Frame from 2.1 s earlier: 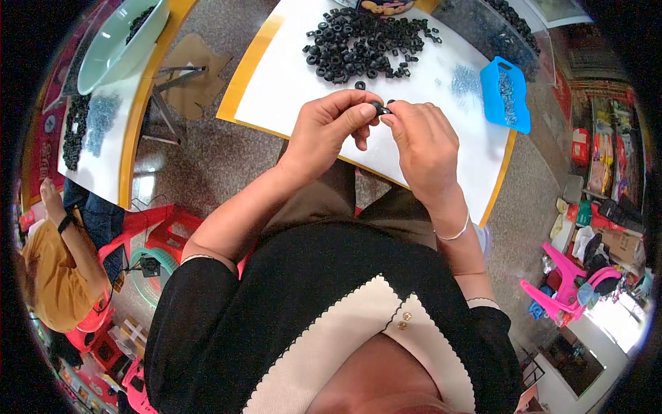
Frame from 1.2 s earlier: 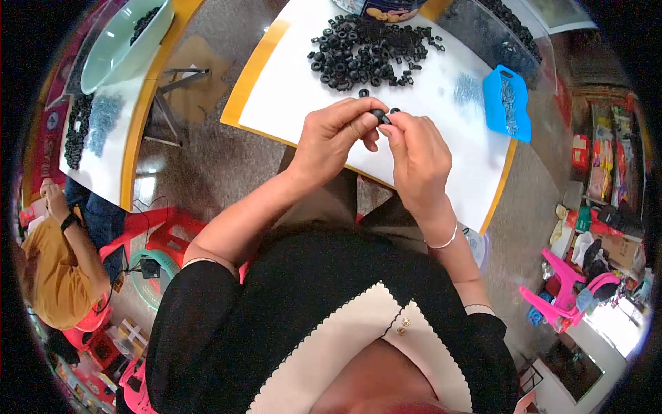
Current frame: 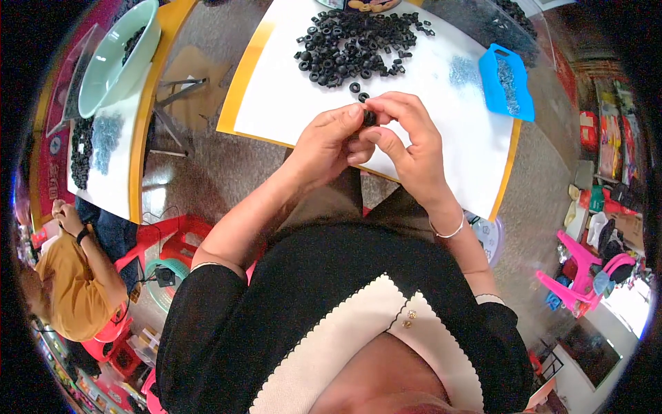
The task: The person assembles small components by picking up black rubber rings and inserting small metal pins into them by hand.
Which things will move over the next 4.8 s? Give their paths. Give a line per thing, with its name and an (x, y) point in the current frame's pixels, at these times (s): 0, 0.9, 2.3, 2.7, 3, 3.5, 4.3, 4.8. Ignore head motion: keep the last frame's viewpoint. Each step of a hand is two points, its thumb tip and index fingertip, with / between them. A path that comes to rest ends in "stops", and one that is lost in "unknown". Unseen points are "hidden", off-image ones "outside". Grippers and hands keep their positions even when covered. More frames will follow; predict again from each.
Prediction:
black rubber ring: (368, 118) (381, 106) hidden hidden hidden hidden hidden hidden
black rubber ring: (388, 100) (388, 100) (388, 100) (388, 100) (388, 100) (393, 103) (383, 118) (373, 119)
left hand: (359, 105)/(382, 122) (366, 115)/(379, 114) (362, 112)/(369, 115) (364, 118)/(372, 122) (362, 114)/(369, 119) (358, 113)/(366, 117) (370, 119)/(380, 117) (358, 118)/(368, 113)
right hand: (373, 130)/(373, 106) (395, 111)/(392, 101) (399, 28)/(396, 26) (407, 36)/(404, 37) (432, 69)/(431, 66) (390, 114)/(393, 101) (387, 130)/(384, 113) (401, 137)/(396, 123)

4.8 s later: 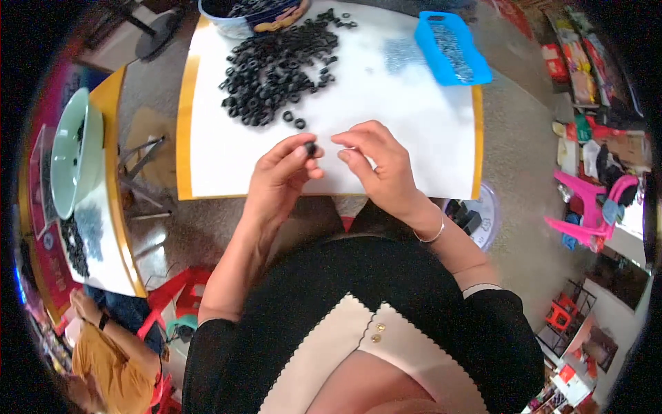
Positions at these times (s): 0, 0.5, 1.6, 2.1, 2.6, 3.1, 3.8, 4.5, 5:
black rubber ring: (310, 149) (320, 147) (325, 149) (323, 158) (308, 140) (306, 138) (307, 143) (312, 148) (312, 154)
small black plastic insert: hidden hidden hidden hidden (339, 73) (334, 120) (324, 139) (327, 145) (332, 150)
left hand: (301, 147)/(312, 136) (312, 145)/(322, 139) (322, 146)/(332, 137) (318, 156)/(335, 148) (300, 138)/(318, 129) (299, 136)/(314, 128) (310, 145)/(314, 131) (318, 148)/(320, 136) (316, 149)/(325, 143)
right hand: (350, 152)/(340, 140) (423, 87)/(427, 81) (341, 149)/(338, 144) (339, 151)/(340, 139) (342, 77)/(342, 68) (339, 121)/(333, 113) (328, 147)/(330, 136) (329, 148)/(334, 142) (336, 152)/(335, 144)

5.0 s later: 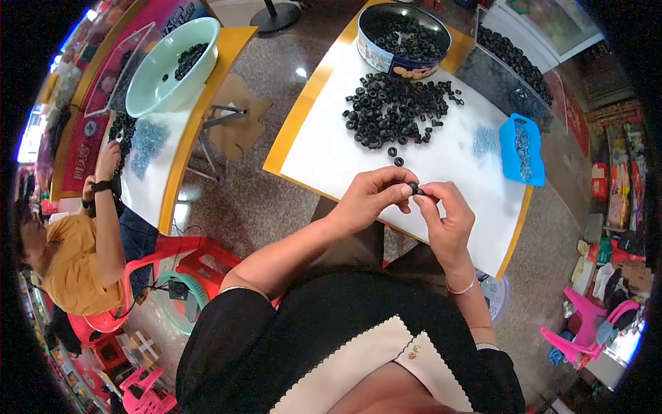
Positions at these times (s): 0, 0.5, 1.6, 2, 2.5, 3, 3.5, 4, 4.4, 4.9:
left hand: (409, 187)/(414, 185) (410, 194)/(417, 193) (409, 191)/(417, 192) (410, 202)/(415, 205) (412, 190)/(416, 198) (412, 188)/(417, 194) (412, 189)/(419, 196) (411, 191)/(418, 193) stops
right hand: (422, 195)/(425, 189) (421, 203)/(424, 196) (412, 205)/(417, 196) (408, 209)/(416, 204) (409, 205)/(414, 190) (409, 204)/(415, 184) (414, 204)/(417, 187) (422, 201)/(425, 192) stops

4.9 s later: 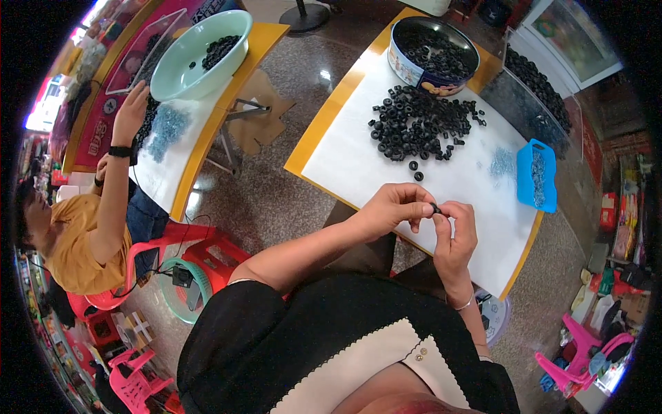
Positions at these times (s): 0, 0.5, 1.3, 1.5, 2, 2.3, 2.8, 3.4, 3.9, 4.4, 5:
black rubber ring: (432, 208) (433, 207) (441, 194) hidden hidden hidden hidden hidden hidden hidden hidden
black rubber ring: (419, 176) (419, 176) (419, 176) (419, 176) (419, 176) (419, 176) (423, 181) (419, 196) (418, 191) (421, 193) (427, 197)
small metal spring pin: hidden hidden hidden hidden hidden hidden hidden hidden hidden (496, 182) (439, 199)
left hand: (430, 207)/(433, 206) (431, 208)/(433, 205) (425, 204)/(428, 199) (423, 203)/(426, 200) (416, 191)/(420, 189) (404, 176)/(410, 176) (404, 172)/(407, 171) (413, 191)/(417, 189) (413, 188)/(419, 182) (416, 189)/(422, 186) (420, 193)/(428, 190)
right hand: (439, 214)/(443, 209) (441, 212)/(442, 212) (457, 200)/(455, 203) (533, 138)/(526, 142) (510, 116)/(509, 113) (441, 171)/(443, 165) (423, 189)/(426, 177) (428, 201)/(430, 194) (496, 184)/(500, 182) (500, 184)/(502, 184) (447, 202)/(446, 194)

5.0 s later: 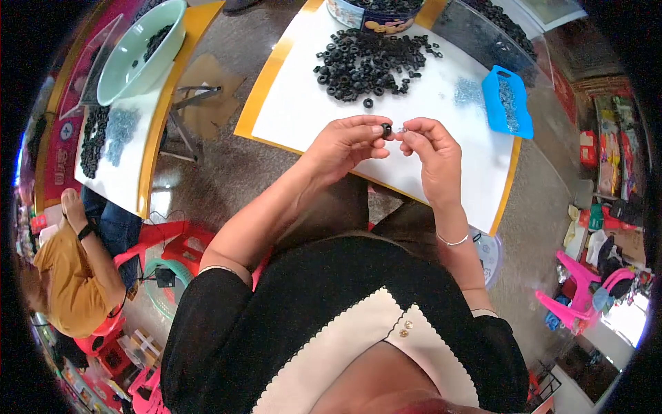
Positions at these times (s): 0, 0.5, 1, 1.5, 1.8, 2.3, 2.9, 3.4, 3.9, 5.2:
black rubber ring: (386, 130) (387, 130) (389, 147) (385, 136) (376, 119) (377, 118) (376, 119) hidden hidden hidden
small black plastic insert: hidden hidden hidden (400, 90) (402, 106) (388, 119) (385, 122) hidden hidden hidden
left hand: (378, 127)/(388, 125) (380, 130)/(390, 126) (383, 144)/(395, 140) (378, 135)/(391, 131) (369, 118)/(380, 113) (370, 116)/(379, 111) (373, 122)/(379, 113) (377, 125)/(383, 125) (369, 119)/(381, 117) (375, 127)/(385, 133)
right hand: (410, 132)/(407, 125) (395, 132)/(400, 127) (414, 106)/(416, 103) (403, 95)/(403, 90) (407, 107)/(400, 98) (391, 125)/(392, 114) (387, 130)/(390, 119) (380, 136)/(384, 124) (375, 138)/(374, 113) (428, 79)/(428, 74)

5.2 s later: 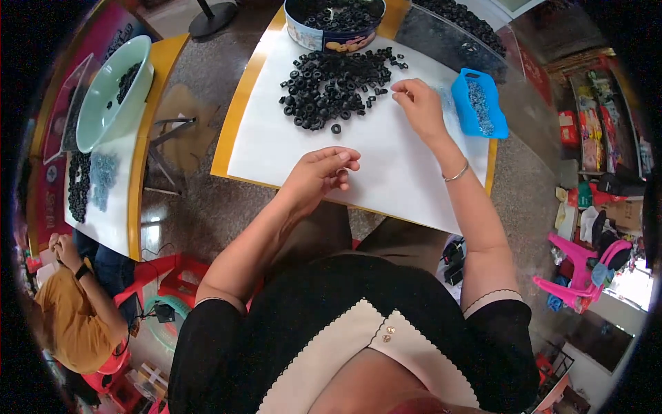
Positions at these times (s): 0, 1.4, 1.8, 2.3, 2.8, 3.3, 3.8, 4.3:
black rubber ring: (336, 128) (336, 142) stops
small metal spring pin: hidden hidden (419, 110) (402, 114) (371, 139) (369, 156) (378, 160) (402, 154)
left hand: (346, 153)/(357, 157) (331, 144)/(337, 138) (332, 144)/(338, 139) (335, 146)/(341, 141) (333, 147)/(335, 134) (361, 153)/(363, 153) (364, 152)/(368, 155) (371, 159)/(372, 157)
right hand: (396, 94)/(396, 88) (396, 105)/(396, 97) (422, 110)/(422, 107) (406, 118)/(407, 114) (376, 142)/(376, 136) (379, 155)/(378, 151) (383, 160)/(384, 158) (414, 151)/(417, 148)

